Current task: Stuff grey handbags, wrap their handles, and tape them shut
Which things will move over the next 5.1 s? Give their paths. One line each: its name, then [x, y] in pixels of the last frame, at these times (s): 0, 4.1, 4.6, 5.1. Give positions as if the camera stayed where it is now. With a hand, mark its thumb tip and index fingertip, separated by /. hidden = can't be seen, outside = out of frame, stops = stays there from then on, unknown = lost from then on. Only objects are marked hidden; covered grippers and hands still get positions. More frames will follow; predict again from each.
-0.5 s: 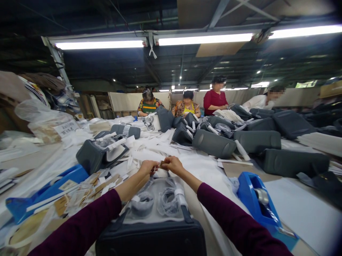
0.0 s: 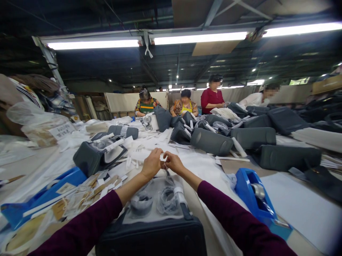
grey handbag with wrapped handles: [152, 217] [149, 229] stops
left hand: [161, 163]/[163, 158] [118, 200]/[128, 193] stops

